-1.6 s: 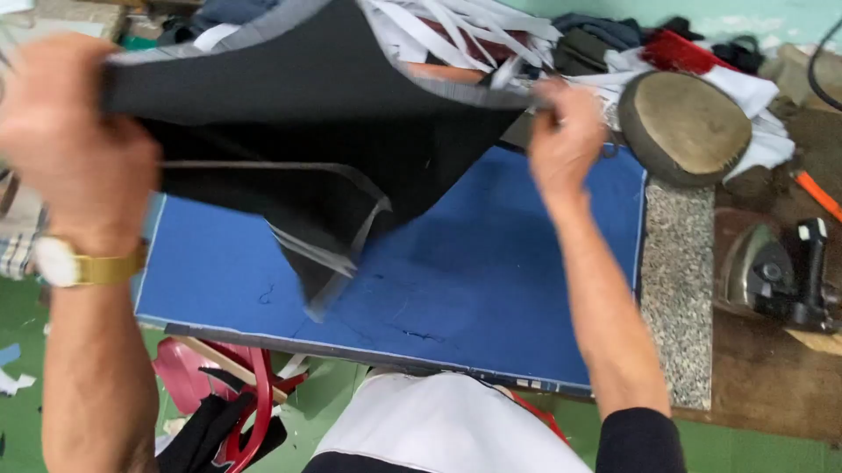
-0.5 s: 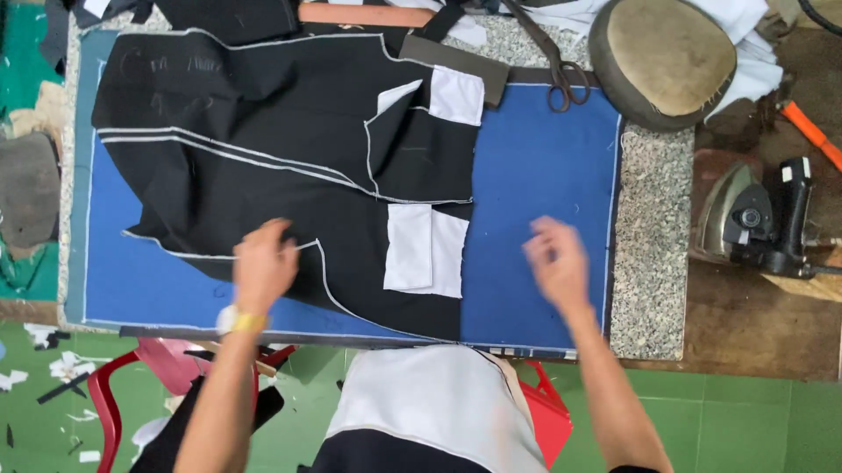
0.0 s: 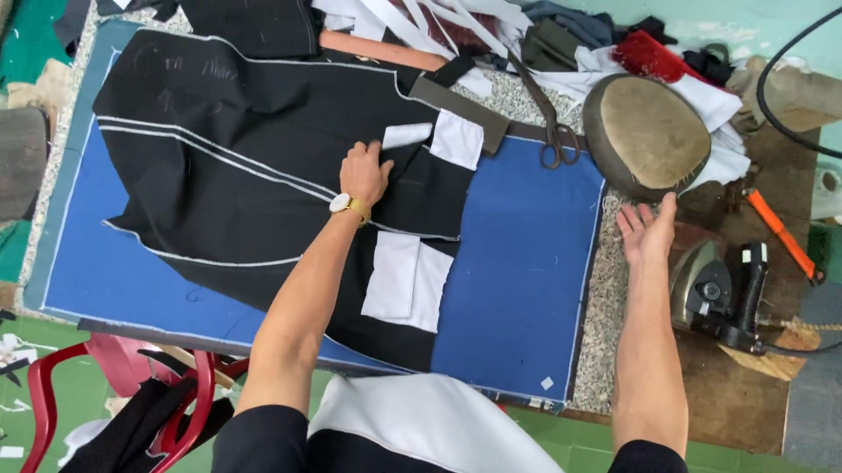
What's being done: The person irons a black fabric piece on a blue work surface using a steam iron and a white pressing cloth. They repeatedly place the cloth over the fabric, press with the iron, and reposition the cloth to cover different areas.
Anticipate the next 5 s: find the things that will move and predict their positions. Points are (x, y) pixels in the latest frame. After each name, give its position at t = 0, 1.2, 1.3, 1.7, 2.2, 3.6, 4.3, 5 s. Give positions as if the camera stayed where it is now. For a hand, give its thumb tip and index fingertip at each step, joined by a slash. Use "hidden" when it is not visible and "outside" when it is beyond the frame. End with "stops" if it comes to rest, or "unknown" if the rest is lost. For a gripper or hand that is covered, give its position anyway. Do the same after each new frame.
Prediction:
black garment piece with white pockets: (283, 191) (279, 191) (277, 189) (284, 192) (284, 189) (287, 205) stops
round tan pressing cushion: (646, 137) (572, 243) (549, 276) (545, 304) (541, 319) (470, 277) stops
left hand: (391, 164)/(374, 144) (338, 290)/(342, 293) (295, 294)/(291, 292) (439, 334)/(411, 318) (419, 323)/(413, 316) (417, 368)/(410, 369) (340, 257)/(345, 234) (355, 241)/(353, 226)
right hand: (674, 192)/(662, 208) (647, 261)/(654, 246) (625, 288)/(627, 275) (614, 313)/(590, 304) (602, 332)/(591, 320) (474, 225)/(477, 225) (445, 283)/(455, 266) (378, 255)/(383, 252)

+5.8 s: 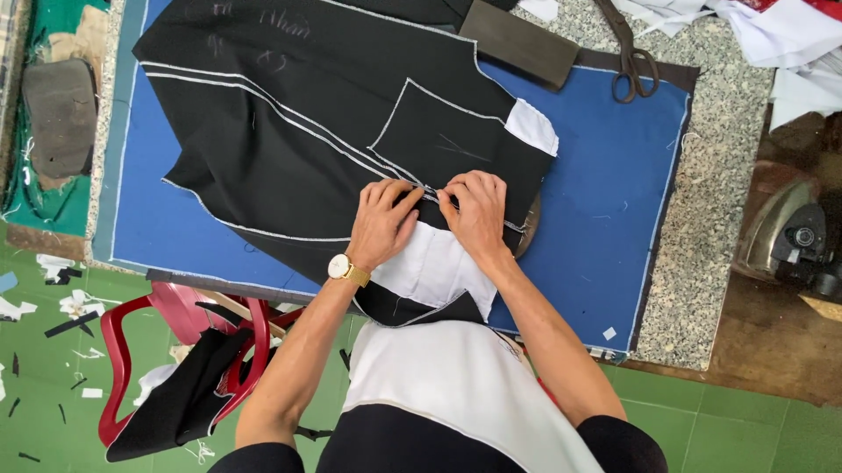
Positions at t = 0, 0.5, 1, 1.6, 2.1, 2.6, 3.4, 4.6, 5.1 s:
steam iron: (797, 238) (797, 238) (797, 238) (797, 238) (797, 238) (797, 238) (804, 283) (571, 252) (541, 234)
left hand: (419, 210)/(424, 191) (438, 219)/(443, 198) (455, 225)/(460, 207) (492, 246)/(489, 219) (511, 269)/(516, 232) (516, 275)/(527, 229) (515, 277)/(521, 228) (516, 277)/(495, 225) (457, 243)/(443, 206)
right hand: (439, 190)/(446, 196) (489, 227)/(507, 198) (491, 243)/(516, 209) (507, 248)/(512, 227) (539, 252)/(536, 235) (817, 240)/outside (812, 246)/(830, 254) (541, 256)/(550, 227) (509, 238)/(513, 212)

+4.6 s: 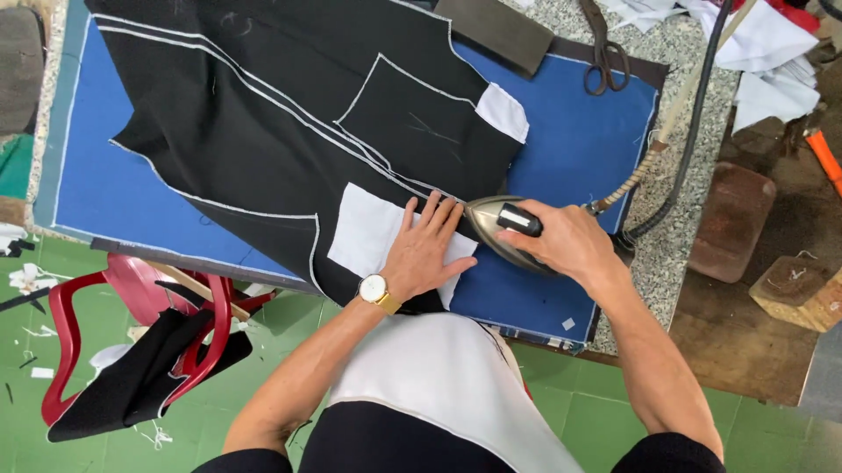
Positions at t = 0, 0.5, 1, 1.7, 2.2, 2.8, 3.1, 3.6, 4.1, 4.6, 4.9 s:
steam iron: (533, 236) (504, 215) (483, 197) (459, 171) (455, 172) (461, 174) (444, 167) (498, 205) (570, 274) (596, 241) (616, 202)
dark rectangular pressing block: (495, 29) (495, 29) (495, 29) (495, 29) (492, 31) (288, 34) (228, 149) (311, 166) (451, 193) (463, 194) (509, 92)
left hand: (479, 260)/(462, 207) (422, 224)/(410, 185) (411, 206)/(395, 166) (367, 102)/(367, 93) (474, 60)/(506, 2) (292, 81)/(277, 29) (243, 171)/(222, 120) (326, 199)/(345, 163) (447, 225)/(478, 205) (454, 217)/(501, 199) (499, 111)/(548, 94)
right hand: (501, 237)/(513, 210) (471, 218)/(478, 193) (447, 204)/(452, 175) (400, 180)/(415, 160) (398, 179)/(410, 158) (395, 176)/(411, 157) (384, 172)/(400, 161) (438, 198)/(464, 206) (558, 245)/(566, 254) (593, 194)/(607, 206) (616, 148)/(633, 159)

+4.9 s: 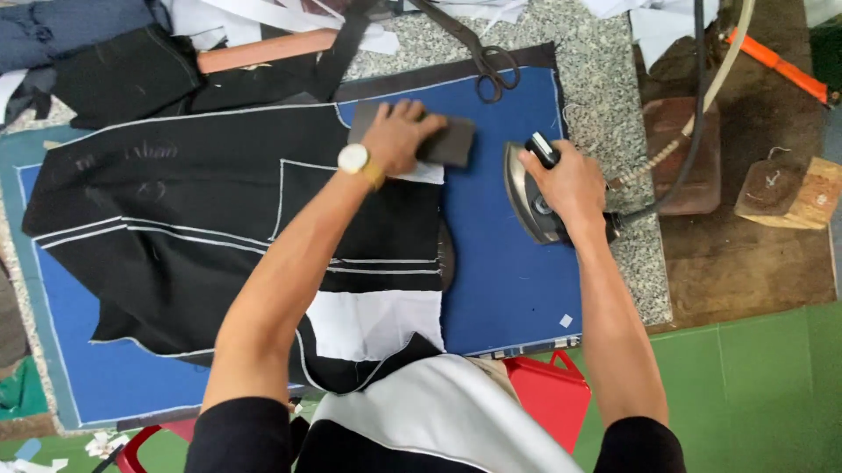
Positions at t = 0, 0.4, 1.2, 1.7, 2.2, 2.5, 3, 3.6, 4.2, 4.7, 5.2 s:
black garment piece with white pockets: (230, 243) (230, 243) (251, 250) (273, 249) (267, 242) stops
steam iron: (553, 194) (550, 169) stops
dark rectangular pressing block: (412, 134) (399, 100) stops
left hand: (408, 159)/(444, 125) (406, 147)/(406, 119) (441, 309)/(428, 265) (366, 300)/(341, 268) (362, 290)/(336, 256) (362, 290)/(333, 256) (380, 294)/(363, 257) (380, 296)/(356, 255) (363, 296)/(335, 253) (373, 295)/(344, 253) (375, 293)/(351, 249)
right hand: (522, 155)/(549, 151) (527, 119)/(554, 109) (450, 214)/(439, 208) (422, 256)/(426, 235) (377, 260)/(381, 240) (378, 257)/(381, 230) (381, 256)/(381, 229) (368, 290)/(362, 253) stops

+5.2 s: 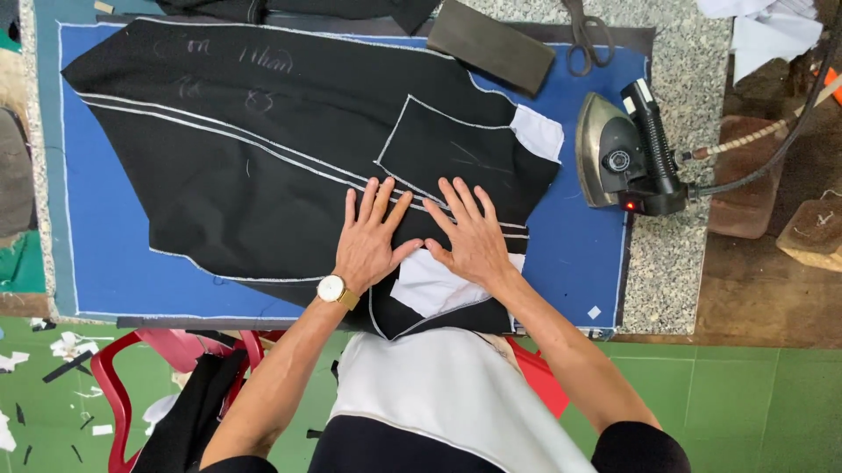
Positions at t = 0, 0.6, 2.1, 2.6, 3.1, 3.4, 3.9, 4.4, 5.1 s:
steam iron: (628, 155) (628, 155) (626, 156) (604, 205) (492, 224) (479, 206) (442, 187) stops
dark rectangular pressing block: (491, 47) (491, 47) (491, 47) (491, 47) (491, 47) (491, 47) (491, 47) (495, 50) (370, 129)
left hand: (425, 241)/(411, 191) (424, 239)/(405, 186) (416, 240)/(398, 187) (416, 240)/(398, 187) (418, 241)/(400, 187) (415, 236)/(389, 183) (304, 158)/(337, 150) (462, 85)/(471, 20) unknown
right hand: (426, 239)/(423, 199) (426, 245)/(438, 193) (614, 131)/(645, 101) (580, 180)/(594, 158) (439, 239)/(453, 207) (427, 221)/(440, 191) (380, 199)/(390, 171) (381, 203)/(394, 180) (371, 205)/(394, 178)

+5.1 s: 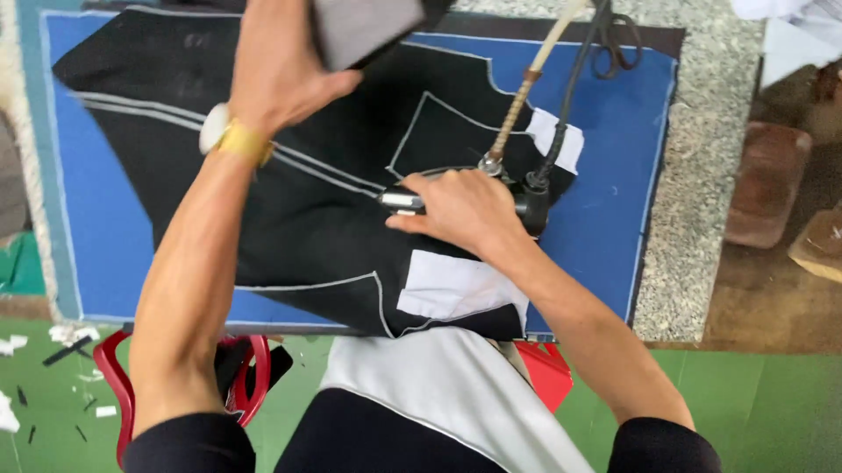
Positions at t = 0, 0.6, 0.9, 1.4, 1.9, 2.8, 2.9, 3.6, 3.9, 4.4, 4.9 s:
black garment piece with white pockets: (316, 171) (316, 171) (316, 171) (316, 171) (316, 171) (316, 171) (316, 171) (316, 171) (328, 182) (333, 179) (369, 163)
steam iron: (460, 204) (443, 203) (501, 217) (605, 301) (749, 298) (791, 207) (792, 205) (791, 206) (815, 214) stops
dark rectangular pressing block: (396, 140) (243, 245) (277, 260) (484, 256) (490, 245) (527, 237) (549, 232) (591, 22) (575, 52) stops
right hand: (390, 226)/(414, 196) (387, 218)/(393, 184) (444, 228)/(457, 200) (568, 281)/(583, 277) (758, 251)/(765, 272) (835, 151)/outside (830, 150)/outside (838, 153)/outside (836, 159)/outside (525, 285)/(541, 253) (486, 311)/(470, 297)

